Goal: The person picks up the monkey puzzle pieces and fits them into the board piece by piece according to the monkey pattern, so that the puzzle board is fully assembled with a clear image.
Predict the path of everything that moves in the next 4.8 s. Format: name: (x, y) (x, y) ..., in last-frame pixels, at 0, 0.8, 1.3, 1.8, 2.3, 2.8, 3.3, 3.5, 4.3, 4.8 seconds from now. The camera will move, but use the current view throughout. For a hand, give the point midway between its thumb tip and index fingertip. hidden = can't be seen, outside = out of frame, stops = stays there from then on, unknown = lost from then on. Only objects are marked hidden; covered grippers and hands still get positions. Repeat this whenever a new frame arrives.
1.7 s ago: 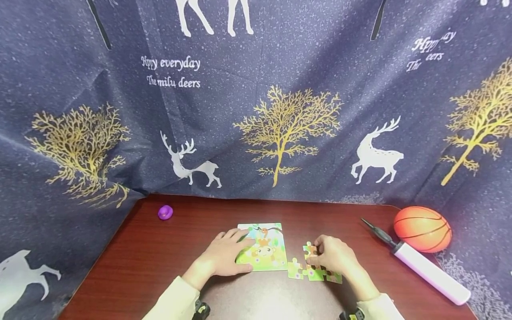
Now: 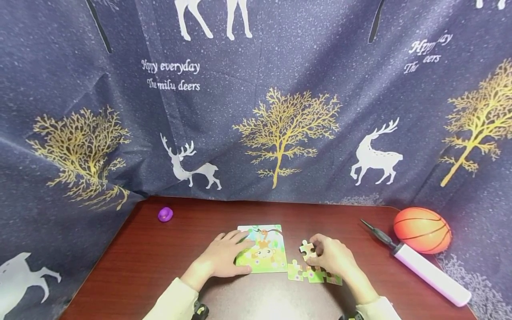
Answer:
orange and green center puzzle piece: (308, 250) (302, 246) (282, 242) (266, 243) (263, 244) stops
right hand: (307, 253) (304, 244) (282, 240) (267, 241) (265, 242) (264, 244) (263, 243) (264, 246) (267, 254) (268, 255)

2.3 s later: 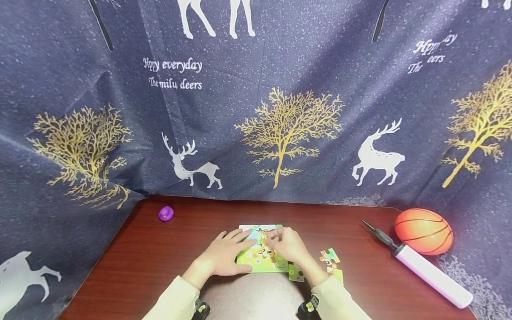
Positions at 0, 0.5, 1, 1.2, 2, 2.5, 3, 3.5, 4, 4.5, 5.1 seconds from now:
left hand: (253, 255) (253, 254) (253, 255) (254, 254) (255, 249) (259, 246) (263, 242) (264, 243) (267, 241) stops
right hand: (266, 242) (265, 244) (263, 243) (265, 246) (267, 254) (269, 255) (292, 248) (325, 251) (328, 258) (328, 257) (330, 253)

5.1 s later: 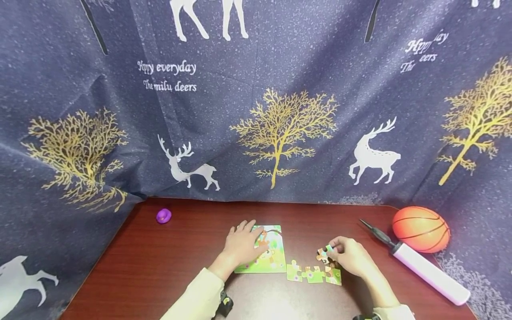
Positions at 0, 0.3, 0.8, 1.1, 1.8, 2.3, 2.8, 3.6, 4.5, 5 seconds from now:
teal and orange edge puzzle piece: (326, 254) (321, 251) (297, 246) (285, 245) (275, 245) (274, 246) stops
right hand: (328, 253) (324, 247) (301, 242) (288, 242) (276, 242) (275, 243) (274, 249) (274, 249) (275, 251) (279, 250)

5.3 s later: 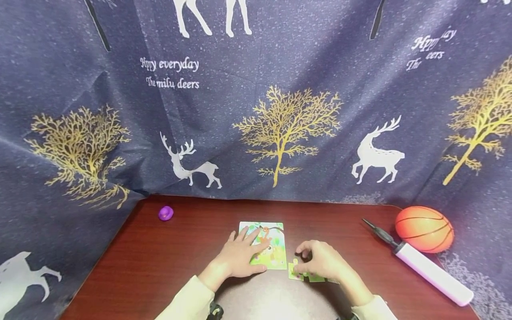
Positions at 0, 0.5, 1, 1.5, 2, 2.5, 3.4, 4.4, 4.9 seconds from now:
green corner puzzle piece: (295, 270) (297, 269) (295, 269) (296, 269) (294, 270) (288, 268) (254, 253) (248, 251) (247, 251)
left hand: (268, 255) (261, 252) (245, 253) (247, 250) stops
right hand: (293, 264) (295, 273) (295, 273) (294, 272) (294, 269) (289, 264) (258, 250) (250, 254) (250, 253)

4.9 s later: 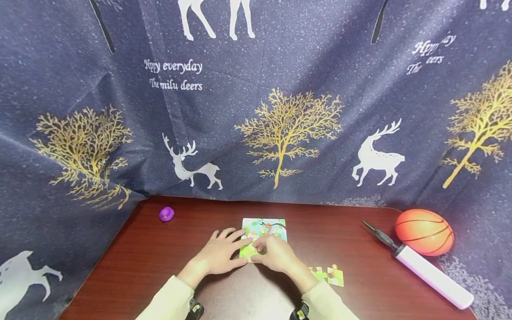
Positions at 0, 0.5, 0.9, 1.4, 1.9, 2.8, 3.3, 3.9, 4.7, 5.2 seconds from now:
right hand: (251, 254) (255, 255) (269, 255) (276, 255) (304, 261) (312, 278) (313, 279) (313, 280) (313, 279) (313, 274)

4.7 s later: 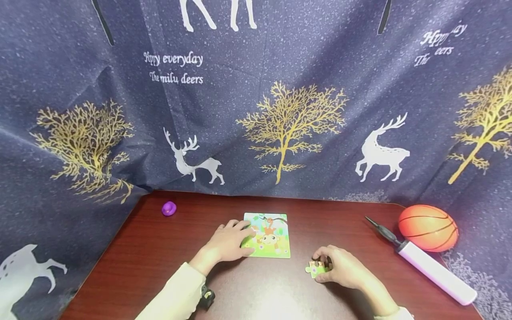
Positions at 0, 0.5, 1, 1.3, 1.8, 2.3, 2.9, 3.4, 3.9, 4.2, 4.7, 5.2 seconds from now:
green flowered edge puzzle piece: (316, 268) (316, 265) (315, 264) (311, 258) (295, 249) (276, 245) (268, 245) (266, 245) (266, 248) (266, 249) stops
right hand: (314, 274) (314, 269) (317, 265) (315, 259) (298, 246) (280, 243) (271, 242) (268, 241) (273, 246) (273, 248) (272, 248) (291, 248)

